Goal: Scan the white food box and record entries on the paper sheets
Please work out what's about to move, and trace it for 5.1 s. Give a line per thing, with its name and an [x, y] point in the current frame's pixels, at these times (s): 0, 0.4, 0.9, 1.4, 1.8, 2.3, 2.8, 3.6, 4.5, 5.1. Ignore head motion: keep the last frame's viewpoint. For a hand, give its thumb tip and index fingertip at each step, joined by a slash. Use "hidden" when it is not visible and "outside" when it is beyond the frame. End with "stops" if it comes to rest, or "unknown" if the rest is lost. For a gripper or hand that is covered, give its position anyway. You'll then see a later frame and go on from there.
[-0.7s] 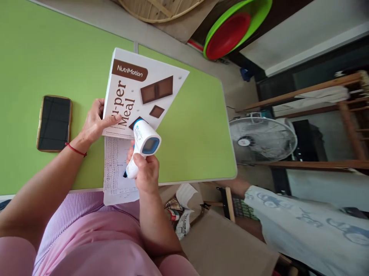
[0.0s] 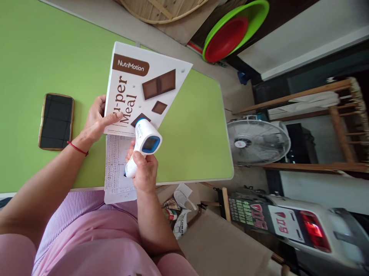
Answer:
white Super Meal food box: [144, 89] [145, 89] [138, 85] stops
white and blue infrared thermometer gun: [143, 145] [143, 143] [164, 134] [165, 138] stops
black pen: [126, 174] [126, 174] [126, 174] [134, 157] [143, 151] [148, 149] [142, 151] stops
left hand: [121, 117]/[115, 102] [122, 117]/[116, 100] [115, 113]/[105, 82] unknown
right hand: [133, 151]/[129, 147] [133, 150]/[128, 151] [154, 141]/[164, 134] [132, 148]/[137, 146] [137, 152]/[140, 135] [130, 142]/[124, 140] [124, 143]/[124, 147] [124, 144]/[125, 148] [125, 144]/[125, 146] [128, 144]/[128, 147]

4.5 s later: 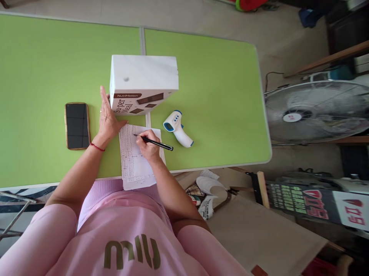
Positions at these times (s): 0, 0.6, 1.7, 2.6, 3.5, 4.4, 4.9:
white Super Meal food box: [142, 84] [142, 84] [142, 84] hidden [142, 97] [146, 98] [142, 89]
white and blue infrared thermometer gun: [177, 128] [177, 128] [177, 128] [173, 122] [152, 143] [147, 143] [172, 125]
black pen: [154, 142] [156, 142] [156, 141] [149, 149] stops
right hand: [138, 136]/[139, 139] [141, 136]/[141, 139] [140, 135]/[142, 139] [168, 132]/[175, 123] [140, 147]/[138, 148] [136, 146]/[136, 141] [166, 134]/[173, 125]

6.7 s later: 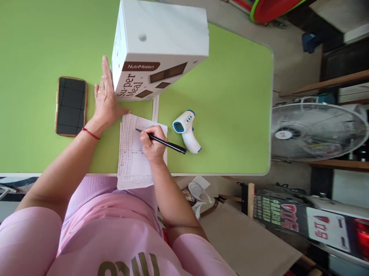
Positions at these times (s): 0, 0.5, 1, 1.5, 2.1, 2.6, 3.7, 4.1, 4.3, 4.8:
white Super Meal food box: [159, 50] [159, 50] [159, 50] [159, 50] [159, 50] [159, 50] [159, 50] [159, 50] [157, 52] [160, 42]
white and blue infrared thermometer gun: [187, 130] [187, 130] [187, 130] [187, 130] [187, 130] [187, 130] [187, 130] [187, 130] [187, 130] [179, 121]
black pen: [161, 141] [160, 141] [160, 141] [161, 141] [162, 141] [163, 140] [163, 141] [165, 140] [170, 145] [147, 143]
left hand: [133, 104]/[113, 62] [133, 106]/[114, 63] [133, 107]/[114, 63] [132, 107]/[112, 61] [132, 103]/[111, 62] [133, 104]/[110, 59] [134, 108]/[113, 60] [133, 104]/[112, 61] [131, 98]/[110, 54] [133, 95]/[116, 60]
right hand: [143, 130]/[144, 136] [142, 131]/[143, 137] [142, 131]/[144, 136] [144, 131]/[145, 136] [144, 130]/[145, 136] [147, 131]/[147, 136] [145, 130]/[146, 136] [146, 129]/[147, 136] [155, 131]/[153, 128] [171, 133]/[176, 119]

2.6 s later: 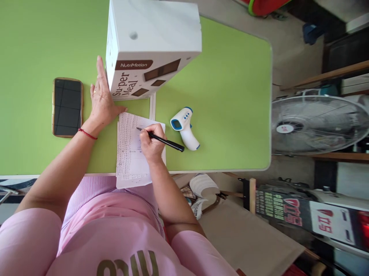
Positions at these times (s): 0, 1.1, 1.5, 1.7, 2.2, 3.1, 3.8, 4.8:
white Super Meal food box: [152, 48] [152, 48] [152, 48] [150, 51] [153, 40] [153, 72] stops
white and blue infrared thermometer gun: [184, 127] [184, 127] [184, 127] [184, 127] [177, 118] [149, 134] [148, 133] [158, 134]
black pen: [161, 139] [161, 139] [163, 138] [168, 143] [146, 142] stops
left hand: [130, 103]/[105, 59] [131, 107]/[108, 60] [130, 103]/[107, 62] [128, 98]/[105, 54] [129, 95]/[111, 60] [123, 101]/[114, 82] [122, 101]/[114, 82] [127, 104]/[120, 78]
right hand: [144, 129]/[145, 135] [143, 129]/[144, 135] [144, 128]/[145, 134] [152, 130]/[150, 126] [169, 131]/[174, 117] [137, 140]/[139, 145] [134, 138]/[133, 139] [143, 141]/[140, 140]

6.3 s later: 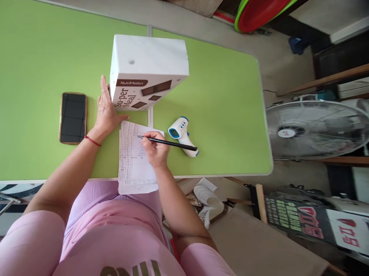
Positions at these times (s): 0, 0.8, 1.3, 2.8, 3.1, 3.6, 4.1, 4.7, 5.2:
black pen: [168, 143] [159, 147] [160, 147] [164, 147] [162, 146] [172, 148] [146, 135] [142, 134] [145, 133]
left hand: [132, 108]/[112, 82] [131, 115]/[106, 76] [132, 115]/[106, 77] [131, 113]/[106, 77] [131, 113]/[106, 76] [130, 113]/[100, 75] [107, 168]/[91, 144] [93, 190]/[79, 180] [119, 172]/[114, 148]
right hand: [142, 138]/[142, 138] [139, 138]/[140, 142] [140, 138]/[141, 142] [145, 138]/[145, 143] [143, 138]/[144, 142] [153, 134]/[151, 130] [155, 138]/[145, 127] [140, 144]/[140, 134] [144, 143]/[143, 134]

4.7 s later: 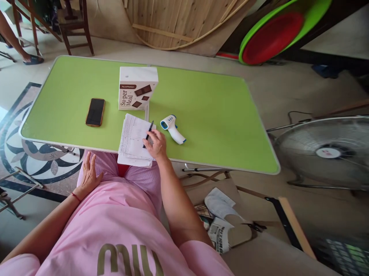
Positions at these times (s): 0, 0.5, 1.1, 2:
left hand: [102, 170]/[94, 154] [123, 152]/[122, 136] [131, 146]/[131, 132] [129, 106]/[120, 95]
right hand: [143, 139]/[145, 132] [148, 139]/[147, 132] [151, 140]/[149, 136] [149, 137]/[148, 133]

